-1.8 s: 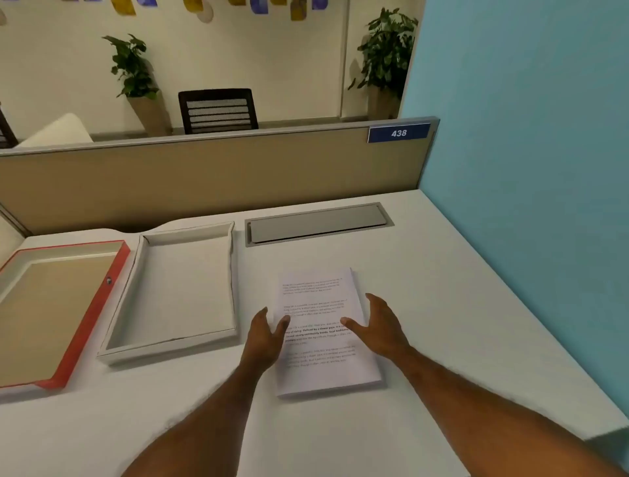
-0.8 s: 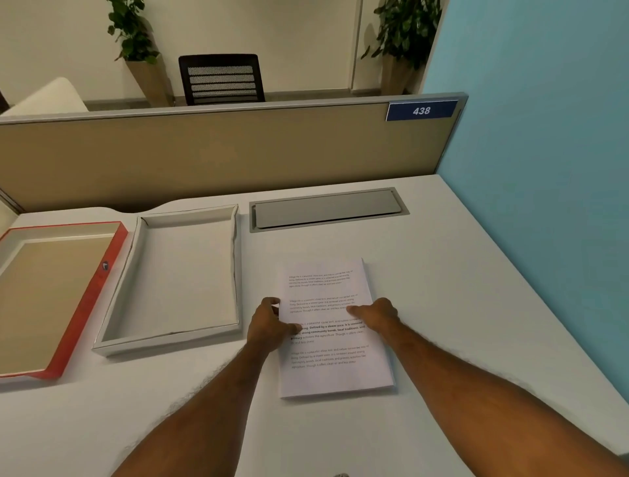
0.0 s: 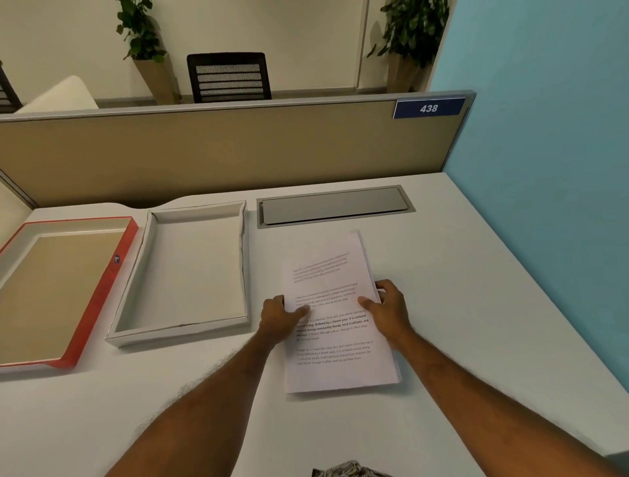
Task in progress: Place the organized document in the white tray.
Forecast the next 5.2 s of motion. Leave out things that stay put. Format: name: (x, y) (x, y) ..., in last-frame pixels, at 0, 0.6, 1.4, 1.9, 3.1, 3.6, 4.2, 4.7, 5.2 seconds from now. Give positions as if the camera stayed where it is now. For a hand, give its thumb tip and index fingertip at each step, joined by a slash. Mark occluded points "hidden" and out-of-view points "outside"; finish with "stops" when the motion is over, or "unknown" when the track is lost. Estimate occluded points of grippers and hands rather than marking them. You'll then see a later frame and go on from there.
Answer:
stack of printed paper: (335, 314) (345, 267) (342, 279) (340, 279) (303, 288) (227, 276) (178, 260) (185, 264) (180, 264)
left hand: (311, 308)/(295, 306) (308, 268)/(299, 256) (273, 211)/(295, 213) (303, 276)/(293, 263) (263, 289)/(257, 291) (189, 276)/(184, 279) (148, 256)/(142, 263) (157, 267)/(149, 270) (170, 279)/(147, 266)
right hand: (359, 299)/(368, 289) (380, 268)/(392, 255) (406, 216)/(388, 218) (375, 268)/(384, 254) (338, 281)/(340, 282) (264, 262)/(271, 265) (210, 247)/(219, 249) (215, 258)/(229, 256) (198, 274)/(217, 254)

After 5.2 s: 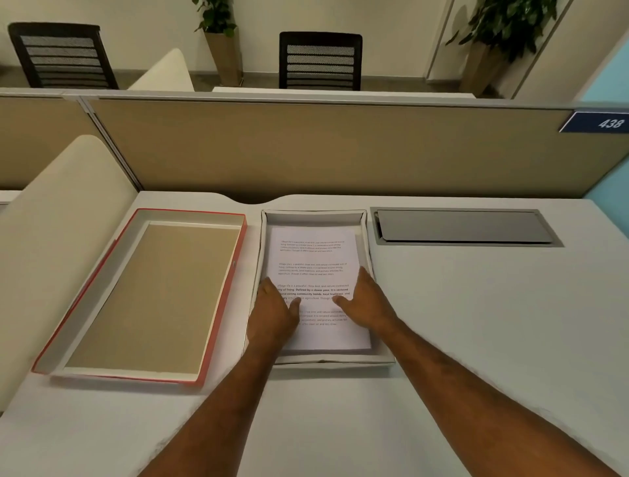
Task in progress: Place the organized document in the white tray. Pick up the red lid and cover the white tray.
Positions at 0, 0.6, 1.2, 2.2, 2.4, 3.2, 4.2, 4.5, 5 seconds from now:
red box lid: (152, 293) (152, 293) (152, 293) (162, 283) (155, 271) (231, 226) (288, 243) (306, 242) (314, 252)
left hand: (301, 300)/(272, 279) (241, 320)/(207, 293) (137, 359)/(66, 373) (137, 333)/(133, 336) (145, 329)/(128, 324) (218, 337)/(182, 298) (203, 297)/(219, 283) (225, 266)/(231, 252) (240, 266)/(252, 261)
right hand: (332, 298)/(348, 274) (280, 319)/(296, 279) (175, 370)/(211, 329) (204, 347)/(215, 331) (206, 326)/(227, 307) (158, 209)/(211, 212) (373, 266)/(363, 264) (389, 270)/(384, 256) (387, 278)/(384, 266)

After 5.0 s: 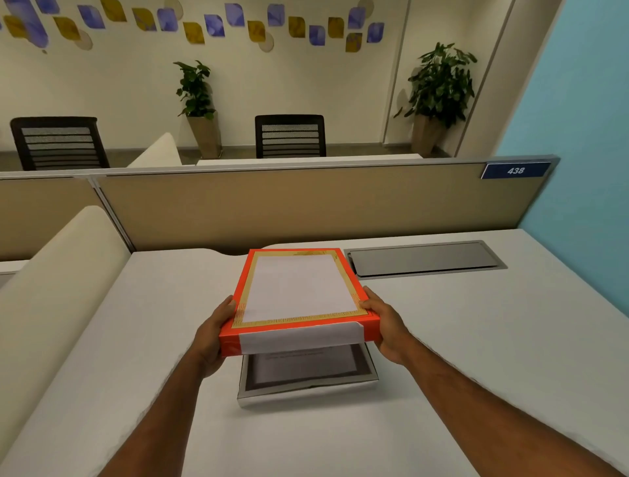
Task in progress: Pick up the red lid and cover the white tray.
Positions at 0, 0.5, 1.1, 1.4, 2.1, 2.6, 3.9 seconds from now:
red box lid: (298, 290) (300, 312) (301, 317) (302, 317) (303, 323) (303, 329) (300, 318)
left hand: (234, 302)/(244, 298) (251, 349)/(250, 334) (261, 365)/(250, 346) (259, 365)/(248, 346) (286, 284)/(271, 270) (291, 279)/(276, 263) (301, 344)/(287, 320)
right hand: (360, 300)/(357, 291) (356, 340)/(357, 321) (357, 354)/(366, 334) (359, 357)/(365, 337) (317, 285)/(325, 268) (308, 278)/(317, 260) (322, 346)/(334, 317)

